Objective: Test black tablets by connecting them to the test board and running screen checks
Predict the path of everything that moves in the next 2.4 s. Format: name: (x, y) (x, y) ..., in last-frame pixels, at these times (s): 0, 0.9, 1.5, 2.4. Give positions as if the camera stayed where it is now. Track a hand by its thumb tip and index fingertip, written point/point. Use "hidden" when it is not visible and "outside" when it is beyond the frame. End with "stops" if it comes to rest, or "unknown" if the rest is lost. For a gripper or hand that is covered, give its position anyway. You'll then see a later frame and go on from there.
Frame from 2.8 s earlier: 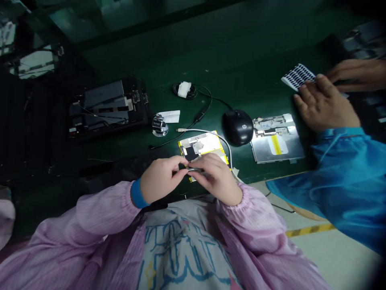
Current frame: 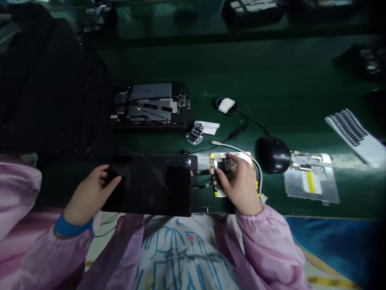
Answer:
black tablet screen: (150, 184) (143, 185) (143, 186) (139, 188)
left hand: (121, 175)/(110, 166) (111, 166)/(120, 151) (102, 167)/(118, 153) (104, 167)/(122, 156)
right hand: (217, 169)/(227, 155) (219, 170)/(230, 155) (173, 211)/(169, 196) (144, 214)/(127, 204)

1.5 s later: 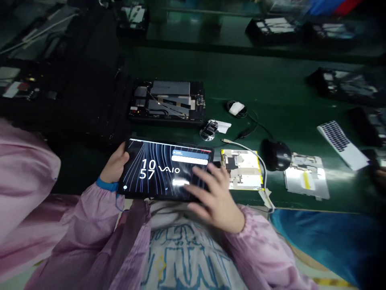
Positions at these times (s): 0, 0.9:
right hand: (193, 197)/(191, 182) (163, 200)/(147, 190)

